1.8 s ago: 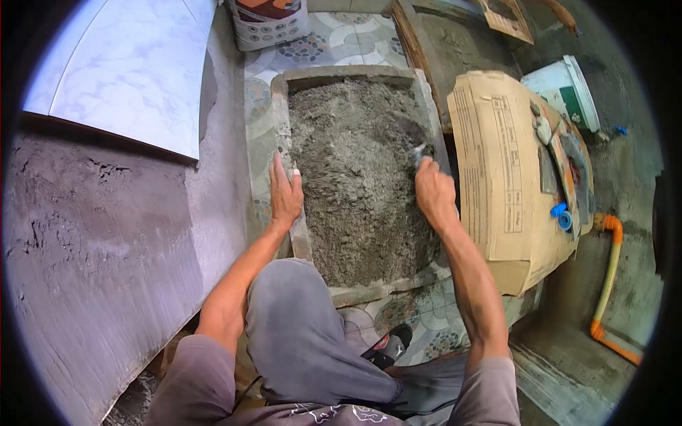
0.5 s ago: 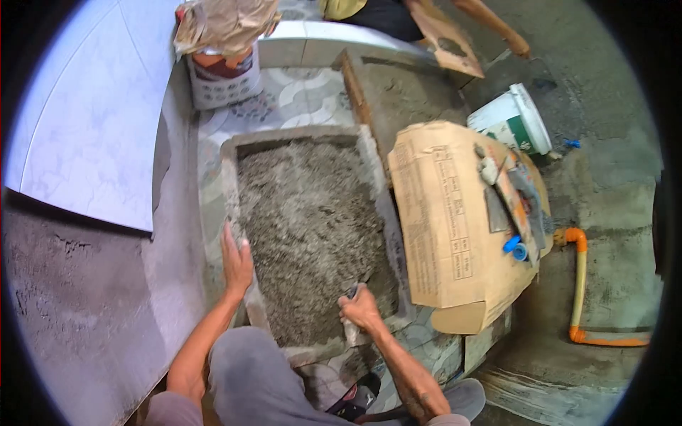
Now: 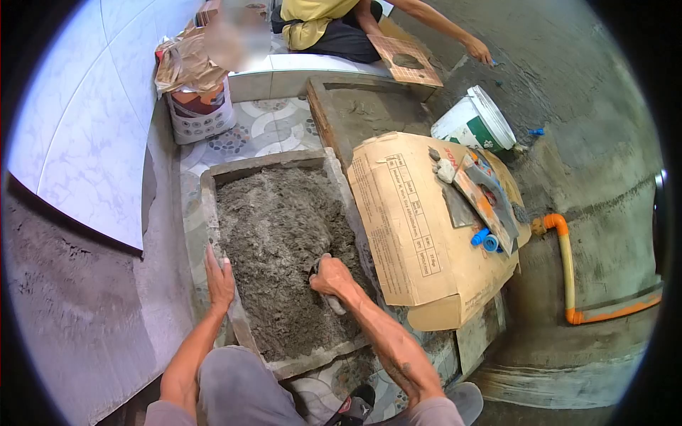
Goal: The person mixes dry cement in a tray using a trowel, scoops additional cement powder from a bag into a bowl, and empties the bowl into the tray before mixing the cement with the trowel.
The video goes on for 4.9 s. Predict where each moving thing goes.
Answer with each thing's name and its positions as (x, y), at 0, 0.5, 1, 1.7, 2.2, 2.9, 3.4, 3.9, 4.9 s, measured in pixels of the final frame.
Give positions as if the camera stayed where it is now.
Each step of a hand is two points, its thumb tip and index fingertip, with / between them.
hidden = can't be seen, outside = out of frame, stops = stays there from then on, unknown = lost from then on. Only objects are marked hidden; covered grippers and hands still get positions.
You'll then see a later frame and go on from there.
metal trowel with worn handle: (322, 266) (367, 305) (325, 337) (319, 321) (301, 277) (329, 286) (351, 343) (301, 303) (254, 240)
right hand: (317, 276)/(327, 266) (367, 341)/(376, 329) (312, 341)/(324, 340) (311, 325)/(320, 321) (295, 277)/(295, 280) (342, 292)/(335, 302) (362, 361)/(371, 350) (291, 305)/(301, 303) (266, 242)/(261, 248)

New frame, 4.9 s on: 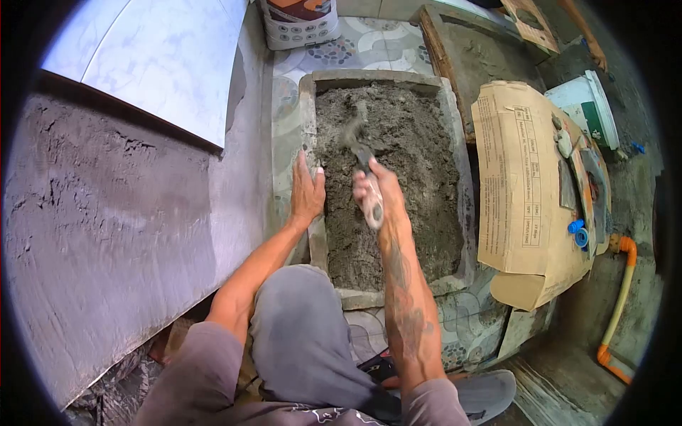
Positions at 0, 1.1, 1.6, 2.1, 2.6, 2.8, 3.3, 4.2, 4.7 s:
metal trowel with worn handle: (359, 154) (362, 189) (428, 187) (434, 229) (446, 284) (441, 280) (423, 260) (417, 199) (437, 191)
right hand: (372, 159)/(365, 165) (368, 192)/(365, 203) (439, 187)/(429, 197) (442, 231)/(435, 244) (448, 319)/(461, 310) (437, 306)/(450, 299) (415, 283)/(426, 281) (410, 202)/(418, 199) (436, 227)/(448, 217)

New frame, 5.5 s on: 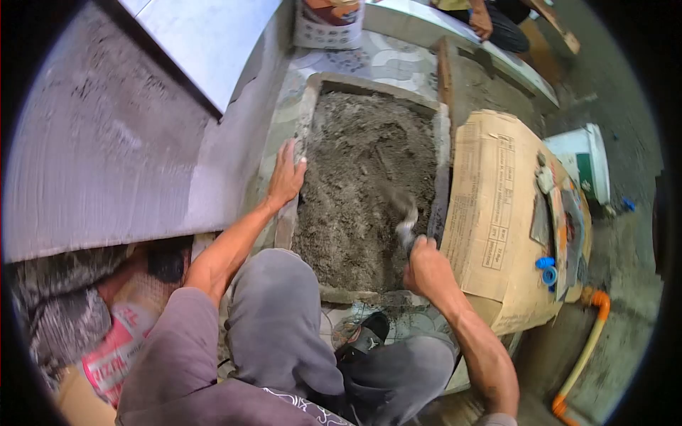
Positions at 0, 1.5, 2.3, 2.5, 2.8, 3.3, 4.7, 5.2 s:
pink plastic bowl: hidden (95, 368) (95, 368) (96, 364) (94, 375) (82, 377) (100, 392) (94, 369)
left hand: (304, 158)/(291, 138) (218, 321)/(205, 299) (165, 391)/(156, 388) (161, 396)/(153, 393) (158, 398)/(150, 396) (145, 395)/(142, 403) (128, 402)/(127, 400) (128, 401)/(127, 391)
right hand: (413, 262)/(422, 250) (404, 284)/(411, 274) (85, 385)/(84, 369) (81, 365)/(78, 348) (89, 387)/(85, 369) (87, 369)/(69, 370) (106, 392)/(92, 384) (92, 378)/(79, 354)

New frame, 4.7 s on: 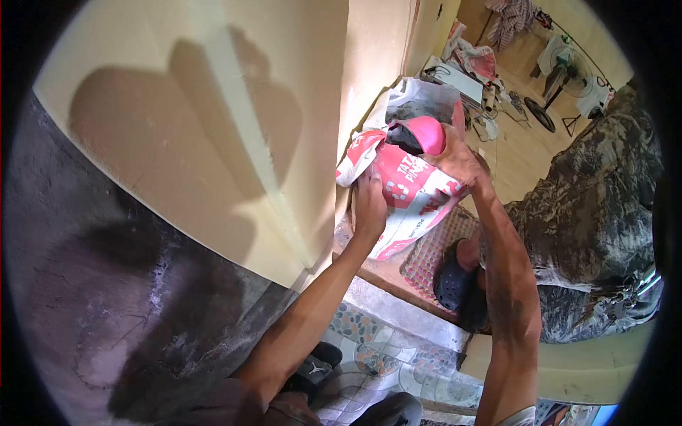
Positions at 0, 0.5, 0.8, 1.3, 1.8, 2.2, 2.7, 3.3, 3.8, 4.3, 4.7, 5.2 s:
pink plastic bowl: (420, 136) (425, 132) (415, 128) (413, 131) (419, 139) (419, 144) (427, 145) (430, 148) (431, 159) (435, 157) (442, 154) (457, 170)
left hand: (378, 174)/(367, 158) (374, 170)/(374, 166) (375, 153)/(370, 141) (376, 155)/(375, 144) (389, 151)/(373, 136) (405, 156)/(373, 142) (402, 154)/(382, 142) (396, 150)/(385, 141) (391, 152)/(385, 150) (398, 175)/(386, 155) (384, 195)/(379, 174) (366, 195)/(381, 185)
right hand: (420, 154)/(431, 127) (414, 112)/(446, 117) (412, 122)/(422, 115) (417, 146)/(423, 122) (418, 142)/(431, 138) (430, 142)/(432, 151) (436, 134)/(435, 145) (446, 134)/(439, 139) (449, 148)/(437, 141) (468, 154)/(454, 146) (484, 150)/(467, 142) (505, 171)/(488, 163)

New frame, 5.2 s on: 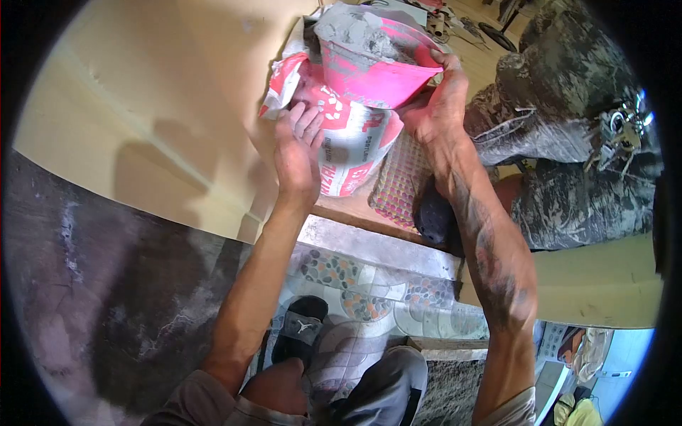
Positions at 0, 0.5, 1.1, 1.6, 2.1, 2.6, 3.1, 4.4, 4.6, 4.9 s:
pink plastic bowl: (377, 59) (411, 184) (492, 386) (495, 418) (517, 407) (504, 417) (495, 381) (532, 407) (519, 406) (516, 398)
left hand: (279, 110)/(304, 104) (307, 171)/(332, 157) (461, 307)/(459, 309) (433, 363)/(443, 353) (413, 340)/(423, 329) (411, 350)/(420, 336) (405, 357)/(418, 345) (405, 353)/(419, 341) (480, 380)/(482, 367) (518, 388)/(511, 383)
right hand: (438, 50)/(416, 48) (479, 189)/(450, 166) (501, 408)/(499, 395) (487, 422)/outside (504, 411)/(529, 412) (484, 422)/(512, 423) (476, 393)/(504, 382) (527, 413)/(539, 416) (522, 422)/(517, 415) (515, 417)/(506, 403)

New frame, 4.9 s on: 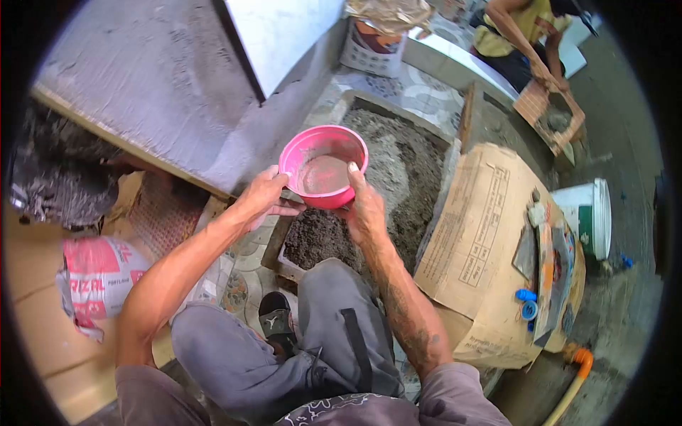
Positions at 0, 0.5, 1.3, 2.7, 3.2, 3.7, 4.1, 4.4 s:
metal trowel with worn handle: (389, 263) (392, 269) (389, 177) (383, 249) (394, 213) (426, 227) (397, 245) (378, 282)
pink plastic bowl: (324, 166) (380, 116) (387, 104) (392, 106) (400, 104) (396, 96) stops
left hand: (290, 174)/(298, 174) (354, 110)/(357, 113) (360, 101)/(368, 104) (367, 104)/(371, 105) (371, 103)/(376, 102) (367, 94)/(368, 97) (359, 91)/(362, 94) (361, 96)/(366, 99)
right hand: (356, 168)/(343, 173) (379, 295)/(395, 296) (394, 204)/(400, 202) (372, 250)/(375, 252) (391, 236)/(403, 230) (407, 248)/(420, 243) (384, 272)/(397, 266) (364, 299)/(380, 297)

